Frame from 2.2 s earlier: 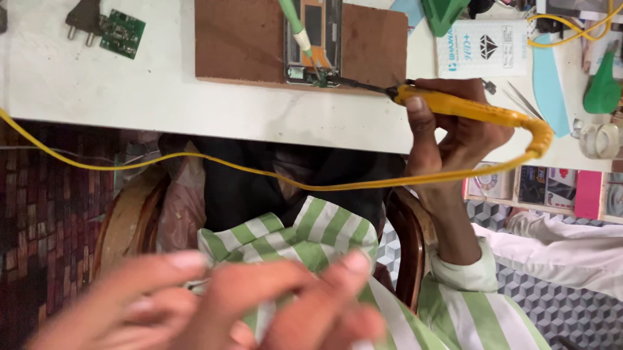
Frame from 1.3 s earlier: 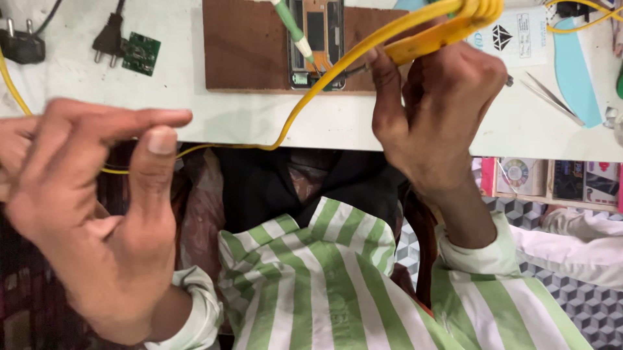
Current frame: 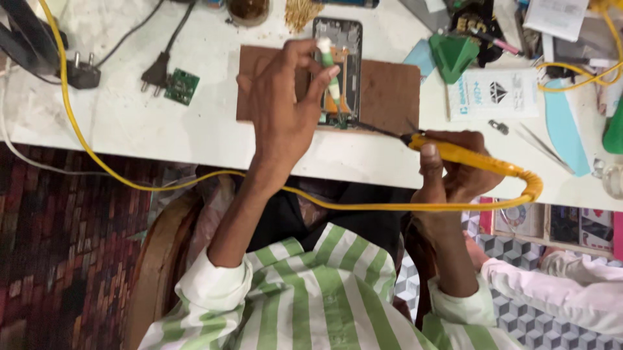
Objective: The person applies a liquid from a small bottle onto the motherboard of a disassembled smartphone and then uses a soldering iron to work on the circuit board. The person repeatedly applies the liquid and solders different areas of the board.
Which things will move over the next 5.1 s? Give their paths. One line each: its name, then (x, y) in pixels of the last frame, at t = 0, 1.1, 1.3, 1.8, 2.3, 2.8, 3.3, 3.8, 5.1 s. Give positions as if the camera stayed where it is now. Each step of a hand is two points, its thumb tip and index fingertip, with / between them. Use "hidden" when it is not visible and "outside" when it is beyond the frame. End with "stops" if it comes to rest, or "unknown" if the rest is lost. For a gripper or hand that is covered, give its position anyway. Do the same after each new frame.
yellow soldering iron: (443, 151) (435, 164) (435, 163) (446, 166) (464, 164) (456, 162) (450, 159) (458, 152) (460, 158)
green and white screwdriver-like tool: (329, 70) hidden hidden (332, 17) (298, 85) (310, 85) (308, 85) (303, 88) (317, 71)
left hand: (335, 71)/(321, 45) (420, 92)/(430, 75) (406, 88)/(433, 68) (323, 14)/(327, 3) (289, 95)/(295, 86) (296, 96)/(309, 85) (298, 92)/(306, 90) (289, 101)/(303, 88) (299, 83)/(309, 66)
right hand: (427, 141)/(431, 141) (423, 154)/(428, 145) (421, 152)/(425, 142) (441, 162)/(449, 150) (480, 173)/(473, 158) (468, 173)/(462, 157) (463, 171)/(453, 155) (477, 156)/(462, 148) (481, 162)/(463, 152)

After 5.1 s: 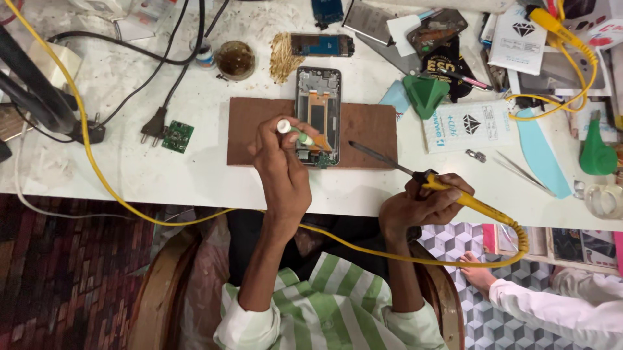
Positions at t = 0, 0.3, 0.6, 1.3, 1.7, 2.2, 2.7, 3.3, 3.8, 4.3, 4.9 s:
yellow soldering iron: (443, 189) (439, 189) (436, 191) (432, 193) (434, 195) (431, 197) (426, 197) (431, 188) (427, 185) (424, 190) (457, 138)
green and white screwdriver-like tool: (297, 133) (299, 156) (297, 151) (294, 154) (277, 156) (293, 159) (307, 150) (309, 139) (307, 143) (308, 145) (320, 154)
left hand: (288, 136)/(295, 123) (292, 153)/(300, 146) (293, 153)/(298, 142) (290, 157)/(297, 145) (271, 156)/(276, 149) (288, 159)/(292, 145) (304, 153)/(309, 132) (308, 150)/(315, 127) (304, 149)/(312, 131) (306, 151)/(314, 132) (315, 164)/(323, 141)
right hand: (461, 192)/(445, 182) (459, 194)/(443, 183) (450, 194)/(438, 184) (450, 195)/(439, 186) (451, 197)/(442, 187) (445, 201)/(438, 187) (441, 199)/(433, 188) (443, 187)/(433, 180) (438, 185)/(424, 181) (436, 190)/(425, 186) (452, 142)/(464, 128)

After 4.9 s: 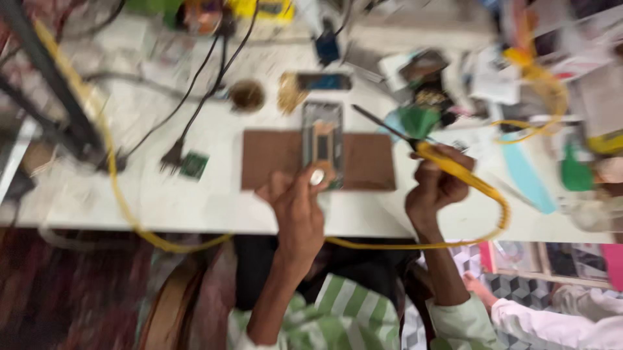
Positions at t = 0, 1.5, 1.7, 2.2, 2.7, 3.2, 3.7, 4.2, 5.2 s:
yellow soldering iron: (438, 159) (361, 104) (343, 97) (319, 104) (306, 116) (300, 114) (304, 112) (298, 119) (430, 161)
left hand: (314, 188)/(321, 166) (322, 197)/(330, 175) (321, 196)/(328, 173) (320, 193)/(327, 169) (321, 192)/(325, 168) (320, 192)/(322, 163) (317, 190)/(320, 163) (314, 189)/(318, 165) (313, 196)/(320, 170)
right hand: (434, 163)/(443, 151) (362, 109)/(365, 100) (344, 106)/(343, 95) (320, 113)/(311, 94) (307, 126)/(293, 105) (303, 123)/(289, 101) (307, 123)/(291, 100) (303, 131)/(284, 108) (437, 188)/(441, 164)

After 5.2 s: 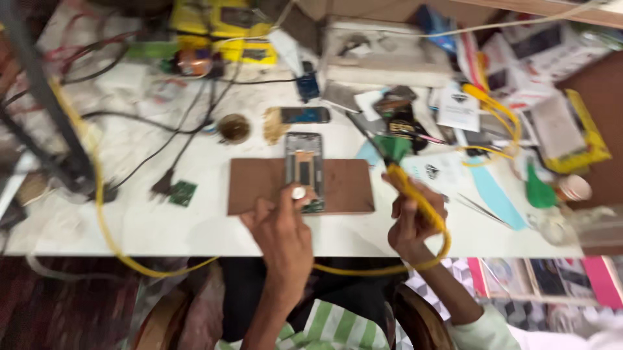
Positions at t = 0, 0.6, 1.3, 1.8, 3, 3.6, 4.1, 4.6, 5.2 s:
yellow soldering iron: (401, 181) (434, 235) (410, 248) (378, 237) (377, 235) (390, 227) (383, 227) (384, 229) (392, 228)
green and white screwdriver-like tool: (300, 193) (284, 197) (290, 197) (286, 194) (276, 190) (283, 194) stops
left hand: (296, 213)/(302, 187) (284, 200)/(289, 189) (286, 204)/(292, 190) (285, 201)/(292, 187) (278, 193)/(286, 181) (281, 200)/(286, 185) (283, 201)/(288, 187) (284, 200)/(288, 187) (281, 198)/(282, 185)
right hand: (409, 205)/(411, 184) (436, 243)/(446, 230) (424, 263)/(419, 249) (384, 247)/(382, 233) (378, 238)/(376, 228) (395, 231)/(393, 218) (386, 233)/(384, 221) (388, 232)/(388, 223) (397, 229)/(395, 219)

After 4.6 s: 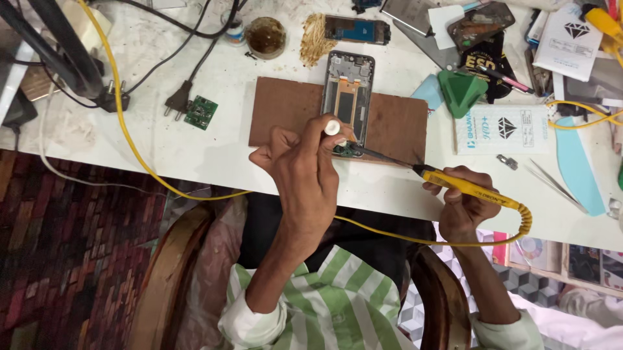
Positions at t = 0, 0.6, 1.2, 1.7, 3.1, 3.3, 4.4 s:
yellow soldering iron: (448, 181) (459, 182) (452, 180) (448, 178) (460, 179) (453, 176) (458, 186)
right hand: (453, 187)/(454, 173) (467, 187)/(466, 171) (459, 186)/(456, 170) (455, 185)/(453, 168) (467, 186)/(462, 170) (464, 184)/(462, 168) (464, 193)/(463, 177)

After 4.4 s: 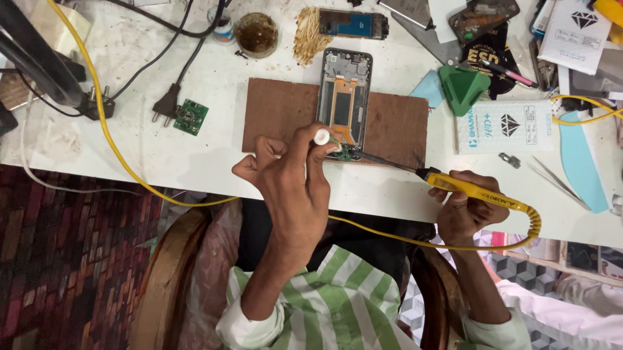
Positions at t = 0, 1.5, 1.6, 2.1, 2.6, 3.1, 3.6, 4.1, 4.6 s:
left hand: (324, 145)/(327, 127) (321, 153)/(324, 128) (320, 154)/(323, 128) (324, 151)/(327, 131) (322, 153)/(326, 136) (322, 158)/(326, 134) (322, 148)/(325, 131) (321, 145)/(324, 129) (323, 152)/(326, 134)
right hand: (462, 193)/(461, 176) (458, 193)/(459, 176) (457, 192)/(458, 175) (455, 190)/(456, 174) (468, 199)/(468, 181) (468, 203)/(470, 188) (467, 204)/(466, 186) (460, 197)/(459, 180) (457, 201)/(457, 185)

